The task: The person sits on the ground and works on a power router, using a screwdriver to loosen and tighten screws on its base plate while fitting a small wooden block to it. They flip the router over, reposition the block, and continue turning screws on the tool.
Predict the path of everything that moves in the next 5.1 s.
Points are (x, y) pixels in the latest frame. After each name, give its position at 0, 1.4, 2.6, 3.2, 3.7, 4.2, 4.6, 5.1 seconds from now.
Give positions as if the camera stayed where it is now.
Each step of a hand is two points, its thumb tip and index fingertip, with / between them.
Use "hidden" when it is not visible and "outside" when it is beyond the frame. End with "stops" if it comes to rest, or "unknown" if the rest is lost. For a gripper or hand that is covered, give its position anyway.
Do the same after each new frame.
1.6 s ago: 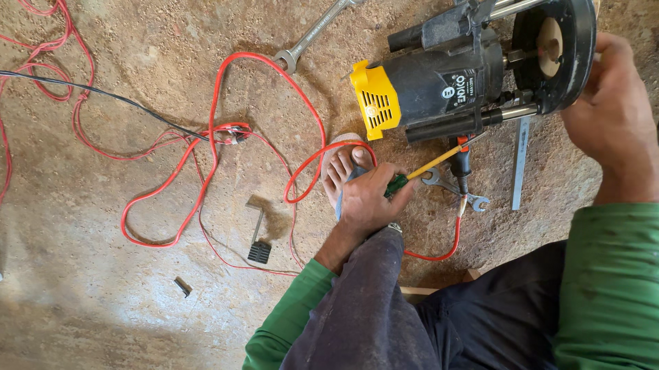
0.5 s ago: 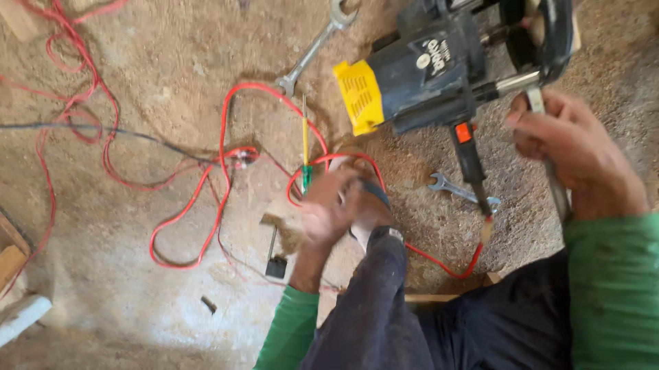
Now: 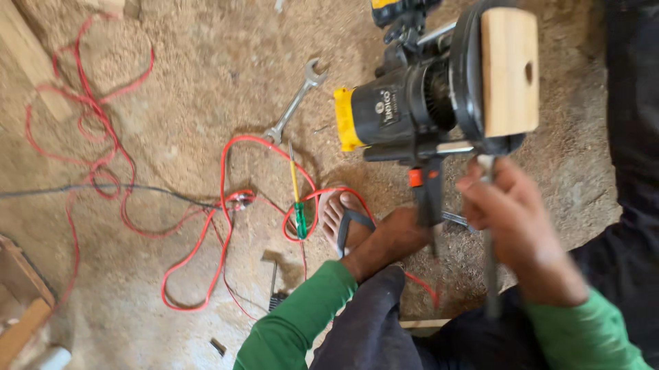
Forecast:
black and yellow power router: (422, 103) (380, 94) (436, 91) (438, 89) (418, 148) (415, 151) (408, 151) (406, 152)
small wooden block with a hole: (511, 72) (382, 90) (441, 89) (444, 88) (481, 92) (462, 90) (458, 87) (451, 92)
left hand: (434, 231)/(429, 228) (234, 202)/(240, 191) (269, 72)/(257, 61) (295, 50)/(304, 50) (349, 69)/(351, 76) (353, 65)/(360, 75) (350, 97)/(347, 88) (375, 162)/(373, 144)
right hand: (469, 181)/(472, 180) (317, 153)/(313, 152) (478, 136)/(504, 52) (467, 121)/(498, 56) (490, 163)/(462, 172) (477, 169)/(445, 185) (462, 179)/(448, 180) (491, 81)/(485, 72)

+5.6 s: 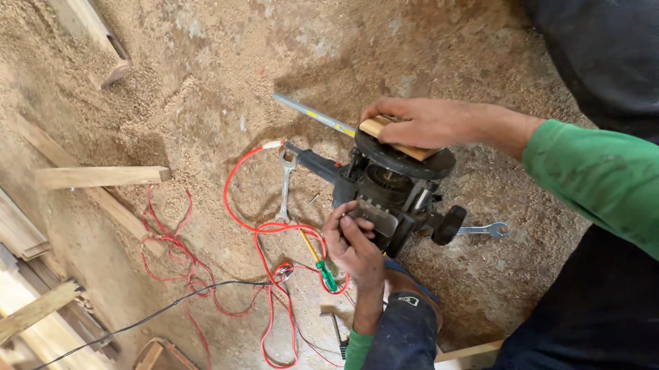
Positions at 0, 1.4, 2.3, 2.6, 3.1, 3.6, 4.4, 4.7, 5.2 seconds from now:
black and yellow power router: (386, 195) (394, 187) (424, 160) (435, 150) (415, 168) (416, 170) (398, 187) (389, 195) (382, 201)
small wooden block with a hole: (396, 139) (410, 124) (437, 107) (448, 100) (439, 115) (446, 118) (409, 134) (394, 148) (387, 153)
small metal screw: hidden hidden (405, 172) (415, 134) hidden hidden hidden hidden hidden
left hand: (347, 218)/(346, 204) (365, 200)/(359, 189) (410, 176)/(397, 173) (415, 144)/(403, 134) (423, 134)/(418, 127) (425, 133)/(420, 127) (396, 161)/(389, 158) (385, 177)/(374, 174) (369, 184)/(365, 181)
right hand: (378, 137)/(364, 120) (419, 152)/(411, 102) unknown

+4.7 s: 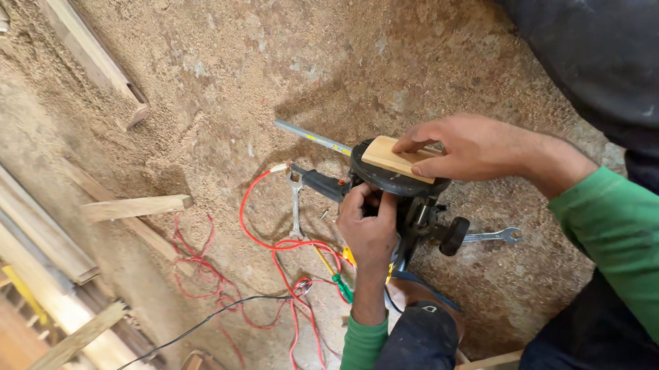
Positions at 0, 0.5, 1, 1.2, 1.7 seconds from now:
small wooden block with a hole: (396, 159) (390, 165) stops
left hand: (391, 188)/(380, 185) (375, 197)/(372, 194) stops
right hand: (417, 173)/(397, 146) (406, 188)/(388, 154) (405, 189)/(386, 156) stops

